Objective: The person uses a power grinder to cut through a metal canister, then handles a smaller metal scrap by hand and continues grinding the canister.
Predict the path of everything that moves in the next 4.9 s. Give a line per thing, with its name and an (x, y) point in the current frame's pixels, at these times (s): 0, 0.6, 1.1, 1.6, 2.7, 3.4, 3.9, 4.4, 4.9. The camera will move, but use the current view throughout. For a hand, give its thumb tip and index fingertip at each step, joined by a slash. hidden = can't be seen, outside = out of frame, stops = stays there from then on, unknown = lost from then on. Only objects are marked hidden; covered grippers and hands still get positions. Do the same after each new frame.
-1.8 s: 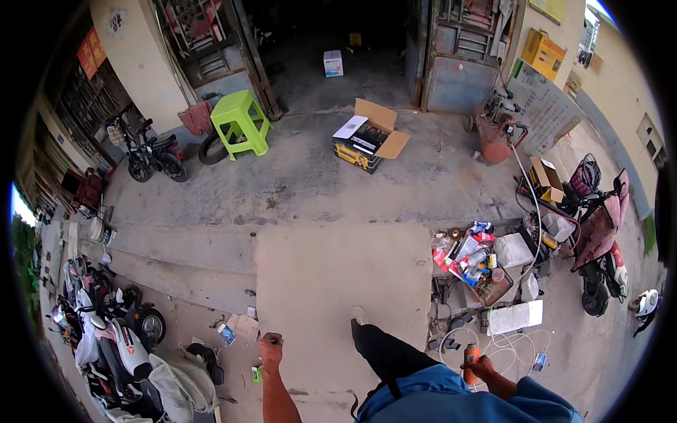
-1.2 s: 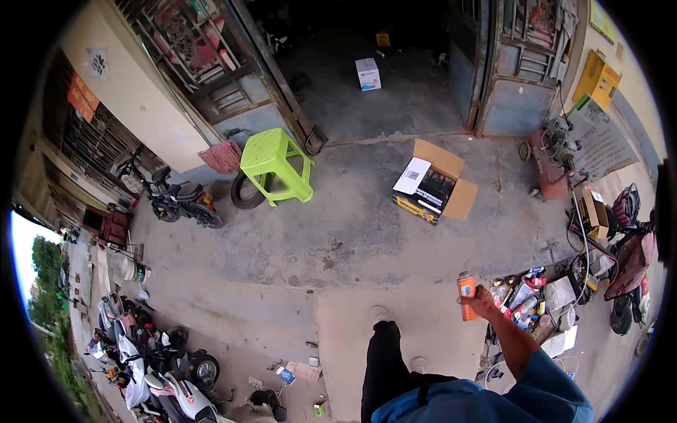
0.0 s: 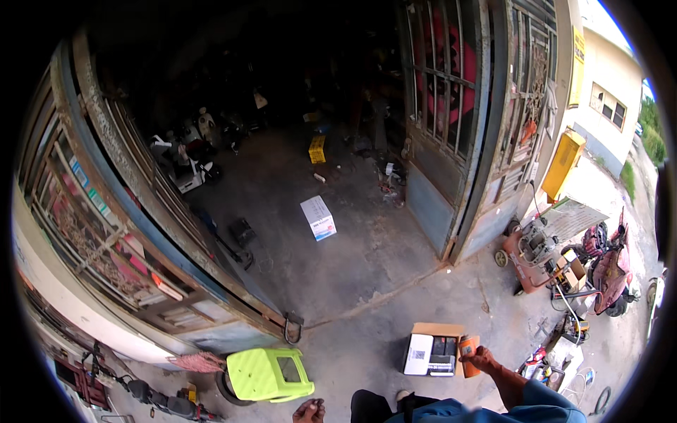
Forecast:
orange aerosol canister: (470, 356) (444, 367) (438, 284) (425, 228) (419, 212) (395, 198) (342, 115) (325, 124) (296, 162)
left hand: (315, 406)/(315, 399) (290, 278)/(288, 274) (328, 196)/(326, 194) (336, 151)/(334, 149) (415, 91)/(415, 88) (355, 137)/(356, 136) (342, 119)/(339, 117) (326, 123)/(322, 123) (297, 157)/(294, 160)
right hand: (460, 360)/(469, 360) (433, 360)/(439, 361) (432, 290)/(441, 289) (416, 218)/(424, 225) (410, 206)/(416, 212) (387, 196)/(395, 199) (339, 118)/(346, 115) (332, 121)/(336, 116) (394, 169)/(397, 173)

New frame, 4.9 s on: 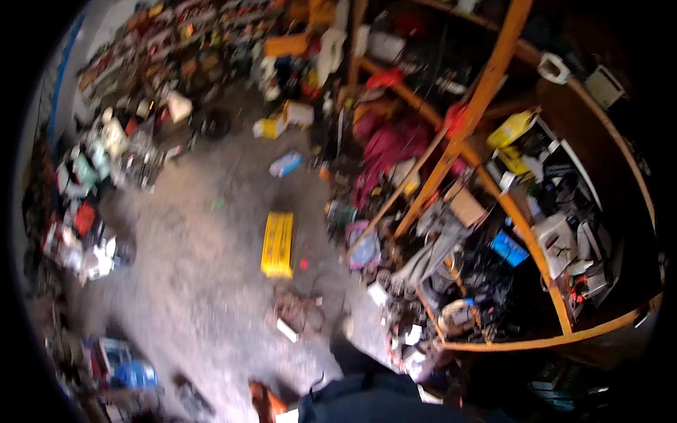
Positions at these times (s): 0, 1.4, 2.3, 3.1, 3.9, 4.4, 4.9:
orange aerosol canister: (271, 400) hidden (312, 104) (309, 111) (386, 16) hidden hidden
red corded angle grinder: hidden outside outside outside (409, 11) (387, 49) (415, 105)
left hand: (267, 376)/(261, 374) (258, 207)/(256, 215) (308, 98)/(312, 97) (302, 111)/(310, 119) (379, 10)/(391, 14) (389, 66)/(407, 69) (413, 116)/(441, 128)
right hand: (442, 379)/(442, 381) (409, 229)/(412, 226) outside/(433, 11) outside (396, 25)/(412, 22) (358, 64)/(387, 50) (359, 99)/(405, 99)

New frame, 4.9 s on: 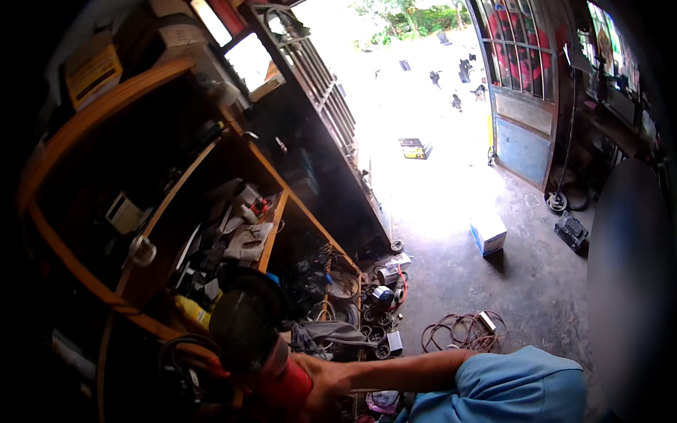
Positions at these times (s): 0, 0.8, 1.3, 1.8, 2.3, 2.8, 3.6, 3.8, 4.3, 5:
orange aerosol canister: hidden (309, 189) (347, 137) (372, 98) (368, 95) (372, 80) (404, 90) (402, 86) (385, 86) (339, 109)
red corded angle grinder: (264, 354) (478, 172) (478, 142) (447, 131) (428, 111) (440, 105) (433, 89) (404, 87) (370, 92) (342, 97)
left hand: (266, 383)/(251, 364) (292, 178)/(298, 166) (330, 125)/(336, 126) (356, 93)/(370, 88) (355, 92)/(364, 88) (370, 77)/(373, 80) (402, 94)/(400, 92) (399, 90)/(398, 89) (385, 90)/(383, 90) (334, 107)/(339, 111)
right hand: (307, 419)/(260, 384) (468, 200)/(463, 186) (465, 155)/(468, 148) (437, 134)/(442, 130) (424, 112)/(422, 115) (433, 109)/(436, 108) (429, 91)/(431, 91) (405, 86)/(402, 91) (376, 88)/(370, 96) (347, 94)/(343, 102)

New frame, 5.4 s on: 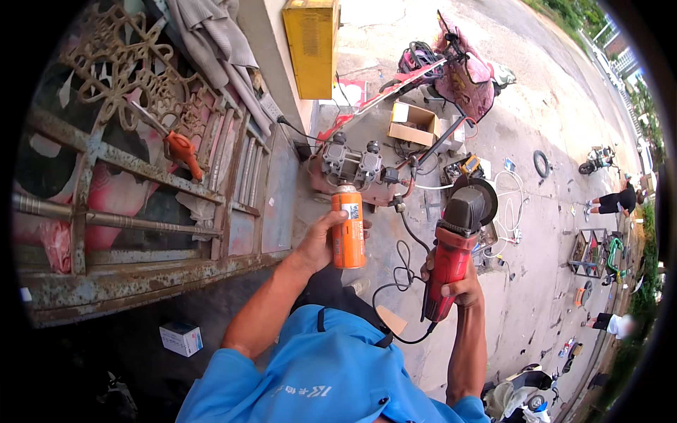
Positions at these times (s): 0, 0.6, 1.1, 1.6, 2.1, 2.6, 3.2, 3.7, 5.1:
orange aerosol canister: (348, 228) (340, 176) (293, 138) (294, 127) (291, 125) (294, 128) (286, 121) (282, 114) (396, 218)
red corded angle grinder: (455, 249) (407, 191) (396, 193) (419, 221) (421, 222) (422, 215) (436, 207) (450, 200) (467, 292)
left hand: (341, 211)/(359, 216) (329, 169)/(347, 168) (297, 132)/(287, 135) (293, 126)/(283, 128) (292, 126)/(282, 129) (288, 133)/(281, 137) (279, 128)/(276, 131) (273, 121)/(273, 122) (404, 226)/(396, 216)
right hand: (443, 292)/(433, 253) (402, 234)/(387, 207) (384, 219)/(383, 203) (406, 239)/(409, 228) (409, 238)/(412, 229) (411, 231)/(414, 223) (429, 222)/(429, 215) (445, 215)/(443, 208) (456, 286)/(465, 284)

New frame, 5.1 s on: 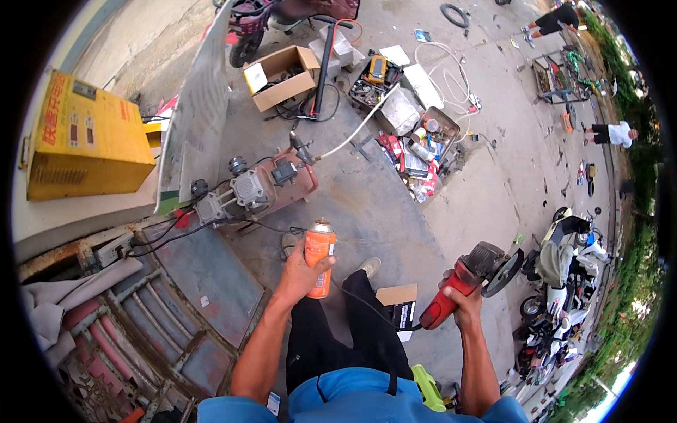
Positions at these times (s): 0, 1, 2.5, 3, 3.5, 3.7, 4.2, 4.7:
orange aerosol canister: (318, 260) (373, 201) (366, 200) stops
red corded angle grinder: (465, 283) (394, 248) (394, 219) (404, 217) (404, 223) (402, 223) (408, 224) (386, 224)
left hand: (336, 257)/(321, 239) (362, 208)/(372, 194) (353, 209)/(362, 191) (378, 235)/(379, 225) (383, 236)/(385, 237) (382, 242)/(386, 241) (369, 230)/(372, 218) (357, 204)/(362, 189)
right hand: (447, 289)/(458, 267) (387, 245)/(394, 241) (390, 216)/(395, 216) (407, 213)/(404, 213) (405, 216)/(402, 215) (404, 217)/(400, 216) (404, 219)/(407, 218) (380, 225)/(389, 219)

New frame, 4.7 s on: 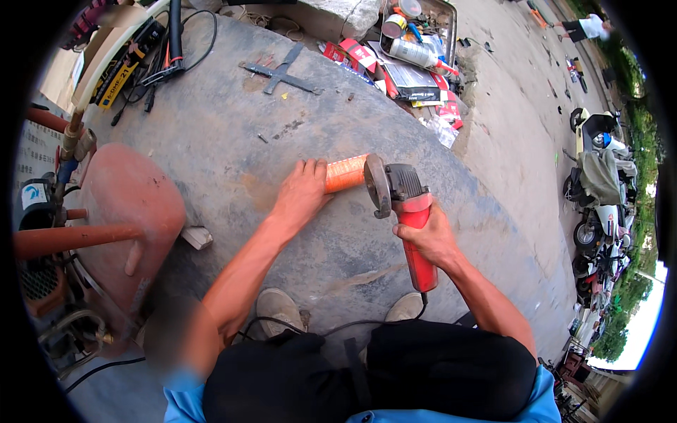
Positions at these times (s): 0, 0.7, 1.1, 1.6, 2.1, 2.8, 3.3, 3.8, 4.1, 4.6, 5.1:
orange aerosol canister: (345, 173) (345, 160) (339, 158) (351, 168) (349, 167) (349, 168) (349, 168) (348, 168) (347, 168) (348, 168) hidden
red corded angle grinder: (410, 217) (418, 214) (428, 215) (413, 212) (406, 209) stops
left hand: (328, 196)/(325, 161) (340, 178)/(327, 171) (333, 156)/(342, 166) (333, 190)/(329, 155) (329, 186)/(330, 155) (327, 181)/(330, 155) stops
right hand: (399, 227)/(411, 203) (402, 221)/(409, 204) (416, 214)/(419, 203) (400, 222)/(410, 200) (395, 218)/(408, 193) stops

